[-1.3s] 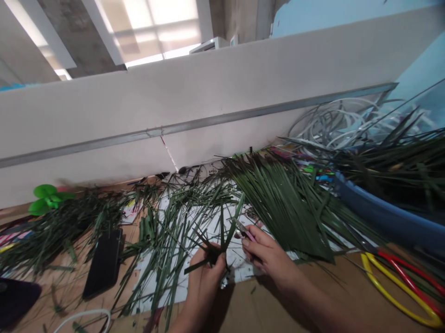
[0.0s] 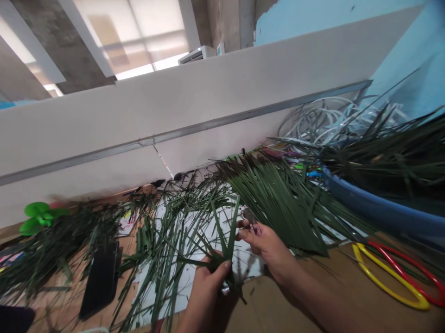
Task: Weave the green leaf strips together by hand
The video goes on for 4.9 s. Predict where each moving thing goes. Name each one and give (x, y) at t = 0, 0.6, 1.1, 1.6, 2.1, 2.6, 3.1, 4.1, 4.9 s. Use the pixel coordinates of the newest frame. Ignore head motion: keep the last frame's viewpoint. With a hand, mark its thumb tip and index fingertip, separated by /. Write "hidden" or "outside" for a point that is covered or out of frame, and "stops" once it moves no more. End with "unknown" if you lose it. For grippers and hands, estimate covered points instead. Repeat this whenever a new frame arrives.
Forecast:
woven green leaf strip piece: (220, 262) (218, 260) (213, 259) (208, 258) (214, 259) (222, 260) (220, 261) (225, 268) (220, 258)
small pink thread snips: (252, 224) (252, 235) (250, 238) (246, 242) (251, 233) (245, 246) (244, 245) (243, 248) (247, 240)
left hand: (233, 260)/(227, 257) (228, 258)/(225, 263) (219, 250)/(216, 258) (215, 246)/(213, 254) (219, 247)/(220, 252) (230, 257)/(228, 260) (230, 258)/(229, 260) (234, 266)/(234, 271) (229, 256)/(227, 261)
right hand: (239, 229)/(238, 227) (232, 243)/(239, 247) (233, 245)/(239, 250) (231, 254)/(234, 261) (238, 235)/(232, 240) (227, 257)/(233, 253) (229, 255)/(233, 255) (234, 256)/(240, 258) (237, 256)/(237, 247)

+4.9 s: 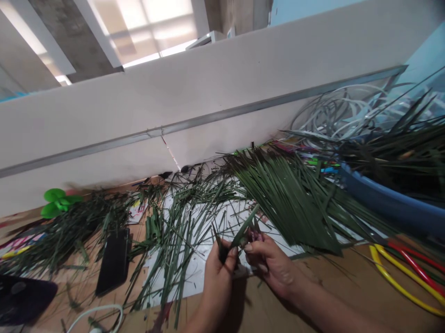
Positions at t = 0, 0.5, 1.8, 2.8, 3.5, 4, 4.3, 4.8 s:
woven green leaf strip piece: (228, 250) (219, 246) (217, 248) (225, 250) (235, 246) (221, 234) (217, 230) (203, 222)
small pink thread snips: (257, 233) (280, 209) (252, 233) (254, 234) (268, 216) (262, 206) (261, 204) (243, 218)
left hand: (238, 248)/(235, 253) (229, 240)/(222, 246) (225, 237)/(222, 244) (232, 241)/(234, 239) (243, 260)/(235, 230) (220, 222)/(224, 227) (225, 216)/(224, 227) (212, 209)/(209, 219)
right hand: (246, 248)/(246, 240) (262, 214)/(259, 214) (238, 243)/(244, 245) (236, 244)/(243, 243) (245, 220)/(250, 224) (232, 210)/(242, 207) (232, 205)/(241, 203) (242, 221)/(244, 220)

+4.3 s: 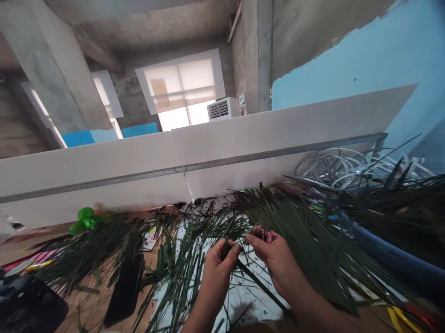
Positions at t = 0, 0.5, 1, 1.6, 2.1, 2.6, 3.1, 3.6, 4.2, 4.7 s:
woven green leaf strip piece: (233, 256) (221, 249) (224, 253) (228, 252) (233, 256) (238, 256) (233, 259) (233, 259) (238, 256) (240, 254)
small pink thread snips: (267, 236) (254, 255) (260, 271) stops
left hand: (240, 244)/(238, 256) (228, 238)/(225, 248) (232, 242)/(229, 251) (236, 242)/(232, 253) (245, 252)/(242, 246) (239, 249)/(240, 237) (241, 252)/(241, 254) (232, 246)/(234, 253) (237, 245)/(235, 249) (238, 246)/(236, 246)
right hand: (246, 235)/(252, 235) (253, 259)/(255, 258) (246, 247)/(236, 240) (247, 235)/(245, 238) (242, 236)/(243, 243) (240, 244)/(240, 238) (237, 246)/(242, 241) (233, 251)/(233, 246) (242, 242)/(240, 246) (246, 238)/(246, 243)

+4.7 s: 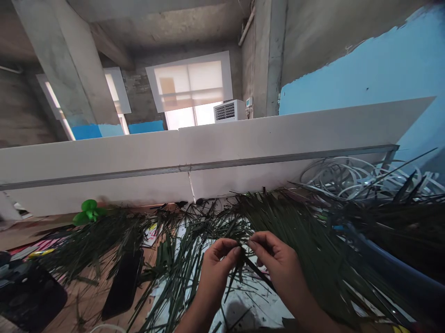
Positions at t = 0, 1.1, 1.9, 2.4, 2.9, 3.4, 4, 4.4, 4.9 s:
woven green leaf strip piece: (242, 256) (243, 256) (242, 255) (242, 261) (242, 267) (239, 272) (239, 265) (239, 268) (233, 272)
left hand: (241, 248)/(238, 248) (244, 249)/(242, 252) (241, 250)/(241, 254) (245, 258)/(247, 261) (240, 263)/(245, 266) (238, 266)/(244, 270) (233, 262)/(240, 267) (233, 264)/(239, 267) (229, 260)/(236, 266)
right hand: (250, 241)/(249, 246) (248, 244)/(248, 250) (248, 246)/(245, 247) (247, 252)/(245, 253) (247, 244)/(252, 251) (255, 236)/(261, 235) (249, 247)/(252, 250) (258, 237)/(261, 239) (270, 236)/(265, 237)

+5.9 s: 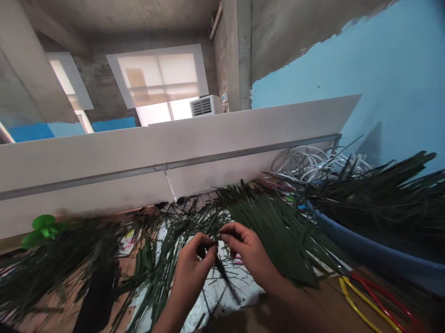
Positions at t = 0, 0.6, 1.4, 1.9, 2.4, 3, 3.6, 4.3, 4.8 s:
woven green leaf strip piece: (216, 252) (214, 246) (200, 242) (205, 241) (203, 240) (197, 240) (198, 240) (218, 246) (220, 250)
left hand: (213, 248)/(213, 252) (204, 238)/(211, 230) (191, 231)/(189, 233) (199, 233)/(198, 234) (197, 233)/(197, 233) (191, 232)/(191, 233) (193, 234)/(193, 228) (217, 245)/(215, 239) (221, 248)/(222, 245)
right hand: (222, 236)/(221, 235) (217, 253)/(216, 259) (218, 244)/(218, 243) (212, 255)/(216, 257) (216, 250)/(218, 253) (217, 255)/(221, 258) (218, 249)/(219, 257) (214, 229)/(218, 236) (217, 227)/(223, 235)

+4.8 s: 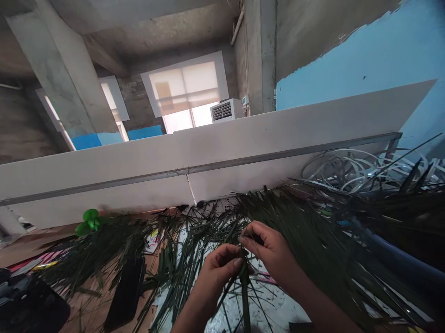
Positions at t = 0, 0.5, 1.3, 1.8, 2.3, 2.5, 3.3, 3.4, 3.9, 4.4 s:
woven green leaf strip piece: (243, 262) (218, 243) (210, 242) (224, 242) (229, 242) (228, 242) (226, 253) (227, 251) (232, 240) (241, 254)
left hand: (244, 260)/(245, 256) (212, 237)/(209, 228) (205, 236)/(204, 232) (222, 245)/(218, 239) (222, 242)/(222, 233) (220, 240)/(221, 231) (226, 250)/(228, 245) (227, 248)/(230, 242) (238, 242)/(237, 243) (247, 262)/(246, 259)
right hand: (240, 236)/(246, 245) (230, 250)/(230, 257) (228, 254)/(232, 264) (238, 243)/(232, 237) (238, 249)/(236, 251) (240, 247)/(239, 249) (234, 254)/(237, 259) (235, 253)/(237, 256) (241, 241)/(236, 236) (241, 244)/(238, 243)

